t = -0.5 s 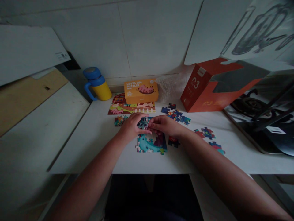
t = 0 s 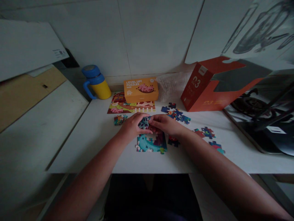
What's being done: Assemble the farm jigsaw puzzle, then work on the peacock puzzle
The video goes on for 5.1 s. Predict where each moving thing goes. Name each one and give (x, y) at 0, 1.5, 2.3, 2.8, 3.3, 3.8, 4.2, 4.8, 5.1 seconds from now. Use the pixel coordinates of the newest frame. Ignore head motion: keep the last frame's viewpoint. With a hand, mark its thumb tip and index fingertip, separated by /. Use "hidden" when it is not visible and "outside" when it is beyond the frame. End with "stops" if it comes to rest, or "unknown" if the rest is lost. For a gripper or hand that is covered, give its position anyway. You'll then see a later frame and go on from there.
stack of dark blue and teal puzzle pieces: (144, 123) (140, 122) (136, 121) (131, 119) stops
orange and teal puzzle piece: hidden (148, 120) (189, 106) (197, 115) (203, 121) stops
dark blue and orange puzzle piece: (172, 114) (172, 114) (172, 114) (172, 114) (168, 117) (165, 120) (169, 118) (143, 121) (144, 121)
left hand: (151, 130)/(149, 117) (146, 125)/(145, 118) (140, 121)/(140, 121) (135, 119)/(135, 119) (135, 119)/(135, 120) (135, 120)/(136, 120) (136, 120)/(136, 121) (135, 119)/(135, 120) (136, 120)/(137, 119)
right hand: (147, 122)/(150, 126) (153, 119)/(155, 123) (194, 106)/(193, 106) (194, 117)/(195, 115) unknown

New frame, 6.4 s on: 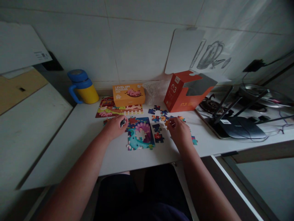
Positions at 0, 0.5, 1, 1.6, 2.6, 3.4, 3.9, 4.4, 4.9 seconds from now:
stack of dark blue and teal puzzle pieces: (123, 123) (123, 123) (121, 122) (121, 122) (122, 122) (135, 135) (145, 144) (140, 145) (159, 160)
dark blue and orange puzzle piece: (169, 123) (156, 122) (156, 119) stops
rust-red puzzle piece: hidden hidden hidden hidden (172, 131) (171, 139) stops
navy blue puzzle piece: hidden hidden hidden hidden hidden hidden (153, 141) (163, 144) (171, 149)
left hand: (127, 123)/(127, 123) (127, 123)/(127, 123) (126, 122)/(126, 122) (126, 122)/(126, 122) (127, 122)/(127, 122) (139, 137)/(138, 124) (144, 150)/(149, 135) (147, 154)/(146, 139) (163, 173)/(164, 156)
right hand: (169, 124)/(168, 123) (154, 125)/(154, 126) unknown

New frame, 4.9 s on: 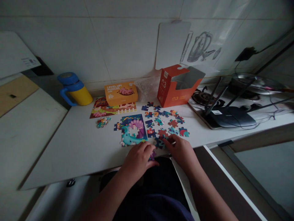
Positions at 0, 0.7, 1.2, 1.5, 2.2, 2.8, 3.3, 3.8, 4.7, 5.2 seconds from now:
stack of dark blue and teal puzzle pieces: (152, 154) (175, 150) (174, 144) stops
stack of colorful puzzle pieces: (103, 122) (103, 122) (103, 122) hidden hidden (116, 130) (126, 127) (124, 130) (121, 131) (121, 131)
green and yellow puzzle piece: hidden hidden hidden hidden hidden hidden hidden (135, 124) (143, 146) (146, 147)
left hand: (155, 165)/(156, 150) (185, 162)/(175, 147) (181, 155)/(174, 144) (120, 126)/(117, 120) (110, 121)/(108, 120) (119, 124)/(116, 128) (130, 124)/(127, 125) (127, 125)/(126, 125) (124, 124)/(124, 125) (125, 125)/(124, 126)
right hand: (164, 140)/(168, 145) (196, 131)/(199, 133) (199, 128)/(203, 128) (197, 134)/(199, 135) (182, 144)/(183, 145) (122, 145)/(124, 139) (130, 128)/(131, 131) (137, 123)/(139, 127) (144, 144)/(143, 142) (149, 144)/(148, 141)

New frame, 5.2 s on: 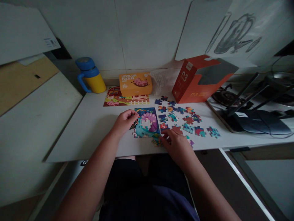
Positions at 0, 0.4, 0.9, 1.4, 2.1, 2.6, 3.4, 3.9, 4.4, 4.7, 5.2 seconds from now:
stack of colorful puzzle pieces: (135, 122) (135, 121) (136, 121) (137, 120) (134, 117) (130, 117) (133, 122) (132, 122) (133, 120) stops
orange and turquoise puzzle piece: hidden hidden hidden hidden (138, 127) (156, 127) (170, 114) (154, 103) (147, 101) stops
left hand: (139, 116)/(138, 117) (139, 116)/(138, 117) (139, 115)/(138, 116) (139, 112)/(138, 113) (133, 109)/(133, 108) (130, 109)/(130, 109) (132, 110)/(131, 109) (132, 109)/(129, 109) (133, 108)/(129, 108) (132, 107)/(130, 107) (136, 110)/(131, 109)
right hand: (163, 138)/(161, 135) (157, 148)/(153, 142) (156, 149)/(152, 142) (150, 135)/(149, 131) (139, 126)/(140, 127) (162, 127)/(160, 126) (174, 115)/(174, 115) (156, 102)/(156, 102) (146, 103)/(146, 104) (136, 114)/(139, 117) (137, 113)/(140, 114)

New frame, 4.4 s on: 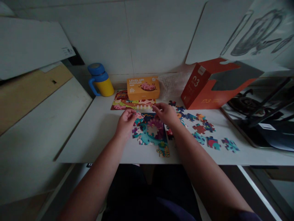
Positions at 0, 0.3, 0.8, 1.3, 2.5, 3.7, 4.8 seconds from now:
pink and teal puzzle piece: hidden hidden hidden (147, 118) (154, 125) (151, 126) (149, 120)
left hand: (139, 113)/(135, 113) (139, 112)/(136, 112) (142, 116)/(137, 114) (138, 114)/(133, 114) (138, 115)/(133, 115) (138, 115)/(133, 114) (146, 120)/(144, 117)
right hand: (153, 109)/(153, 109) (142, 120)/(145, 122) (143, 118)/(147, 120) (147, 120)/(147, 118) (155, 129)/(161, 131) (153, 133)/(151, 129) (148, 121)/(146, 120)

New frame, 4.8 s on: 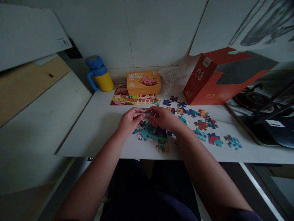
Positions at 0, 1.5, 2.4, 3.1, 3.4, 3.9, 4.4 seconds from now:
stack of colorful puzzle pieces: (141, 120) (140, 145) (146, 146) stops
left hand: (145, 115)/(143, 113) (138, 153)/(138, 145) (144, 155)/(144, 146) (142, 153)/(143, 143) (143, 153)/(146, 141) (143, 153)/(145, 142) (145, 153)/(146, 144)
right hand: (147, 117)/(146, 115) (150, 119)/(150, 118) (151, 119)/(149, 118) (151, 120)/(149, 119) (150, 120)/(149, 118) (151, 120)/(149, 119) (149, 120)/(149, 121)

